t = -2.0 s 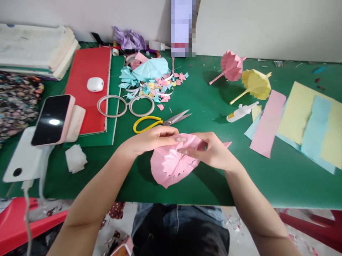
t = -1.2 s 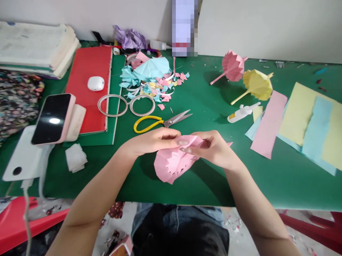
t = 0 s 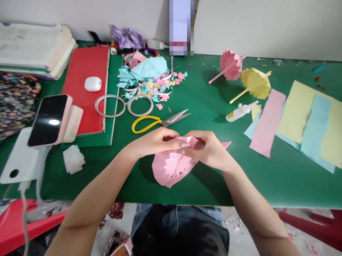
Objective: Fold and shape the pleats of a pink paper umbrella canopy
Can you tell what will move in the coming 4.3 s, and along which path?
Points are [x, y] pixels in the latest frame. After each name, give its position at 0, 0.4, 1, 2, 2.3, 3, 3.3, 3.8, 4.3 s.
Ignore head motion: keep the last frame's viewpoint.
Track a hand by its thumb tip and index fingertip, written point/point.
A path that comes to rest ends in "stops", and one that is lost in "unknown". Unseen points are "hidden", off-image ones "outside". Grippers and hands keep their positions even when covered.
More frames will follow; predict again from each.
left hand: [186, 146]/[171, 149] [186, 142]/[174, 149] [185, 151]/[176, 153] [184, 142]/[170, 147] [179, 139]/[170, 142] [181, 141]/[173, 146] [183, 146]/[174, 150] [183, 149]/[172, 150] [183, 145]/[172, 149]
right hand: [179, 153]/[182, 149] [180, 153]/[182, 146] [181, 155]/[188, 145] [181, 158]/[184, 136] [180, 153]/[183, 152] [178, 154]/[176, 148] [180, 153]/[180, 151] [181, 153]/[183, 152] [180, 155]/[177, 152]

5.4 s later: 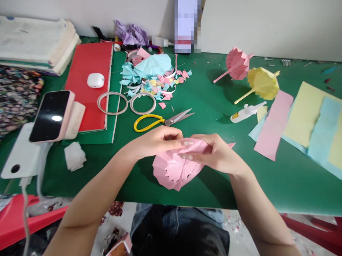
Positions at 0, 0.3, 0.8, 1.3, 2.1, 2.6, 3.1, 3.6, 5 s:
left hand: [187, 147]/[173, 149] [188, 146]/[174, 148] [188, 140]/[173, 146] [187, 139]/[174, 144] [188, 142]/[175, 146] [191, 141]/[175, 146] [188, 144]/[174, 148] [189, 145]/[174, 149] [191, 146]/[178, 151]
right hand: [184, 157]/[181, 153] [186, 155]/[184, 153] [188, 155]/[186, 149] [189, 152]/[187, 141] [188, 152]/[185, 147] [188, 150]/[185, 144] [186, 157]/[186, 149] [185, 158]/[186, 151] [187, 157]/[186, 154]

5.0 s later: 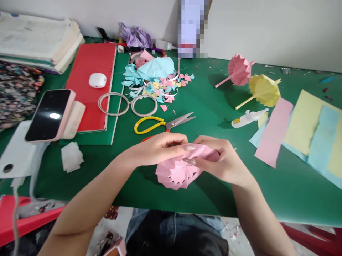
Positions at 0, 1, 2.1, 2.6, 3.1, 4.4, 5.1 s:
pink pleated paper umbrella canopy: [182, 166] [181, 169] [182, 165] [183, 168] [183, 154] [179, 159] [181, 166]
left hand: [193, 151]/[180, 156] [192, 156]/[179, 157] [190, 142]/[177, 147] [189, 139]/[180, 145] [176, 144]/[193, 129] [185, 135]/[177, 141] [188, 145]/[178, 152]
right hand: [188, 162]/[187, 159] [188, 161]/[191, 160] [191, 155]/[185, 143] [191, 147]/[190, 146] [196, 139]/[200, 151] [190, 155]/[193, 158] [185, 158]/[185, 159]

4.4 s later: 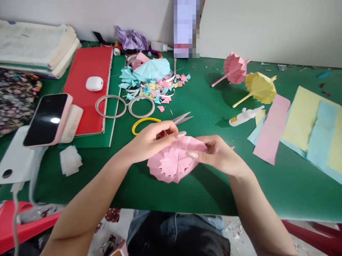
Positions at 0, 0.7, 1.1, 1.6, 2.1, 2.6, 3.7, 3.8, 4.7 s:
pink pleated paper umbrella canopy: [176, 159] [178, 166] [173, 165] [174, 165] [186, 158] [192, 167] [207, 255] outside outside
left hand: [182, 135]/[174, 141] [184, 145]/[175, 152] [185, 150]/[173, 155] [186, 152]/[173, 154] [173, 128]/[171, 135] [168, 178]/[157, 135] outside/[162, 196] outside/[163, 199] outside/[178, 222]
right hand: [186, 155]/[190, 157] [182, 158]/[182, 158] [182, 162]/[183, 159] [182, 161]/[185, 158] [195, 148]/[191, 138] [225, 167]/[214, 145] outside/[230, 249] outside outside/[256, 243]

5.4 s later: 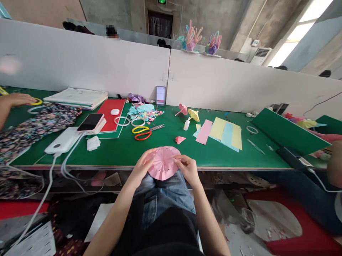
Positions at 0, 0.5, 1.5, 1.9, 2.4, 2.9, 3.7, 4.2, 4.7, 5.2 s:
left hand: [156, 156]/[156, 150] [156, 161]/[155, 153] [146, 159]/[145, 157] [146, 158]/[146, 154] [147, 156]/[146, 156] [152, 154]/[154, 151] [151, 157]/[150, 156] stops
right hand: [174, 160]/[172, 159] [174, 160]/[172, 159] [179, 158]/[179, 160] [179, 159]/[179, 160] [177, 158]/[178, 156] [179, 155]/[180, 156] [179, 157]/[180, 151] [178, 158]/[179, 157] [179, 157]/[177, 150] [174, 160]/[174, 151]

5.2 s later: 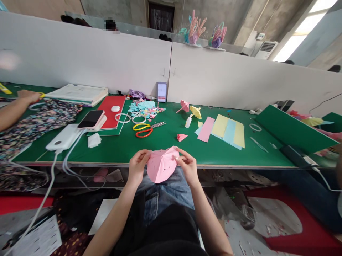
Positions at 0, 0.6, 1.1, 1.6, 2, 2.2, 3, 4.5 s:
pink pleated paper umbrella canopy: [162, 164] [165, 151] [165, 146] [162, 151] [162, 152] [161, 152] [164, 151] [166, 154]
left hand: [151, 152]/[150, 153] [154, 157]/[154, 149] [154, 149]/[151, 156] [153, 148]/[151, 140] [152, 145]/[153, 148] [152, 144]/[152, 150] [159, 140]/[156, 147] [156, 152]/[155, 147]
right hand: [175, 157]/[175, 148] [178, 151]/[176, 149] [176, 149]/[178, 152] [173, 148]/[174, 143] [174, 147]/[171, 148] [172, 150]/[172, 149] [172, 145]/[171, 148] [172, 149]/[169, 149]

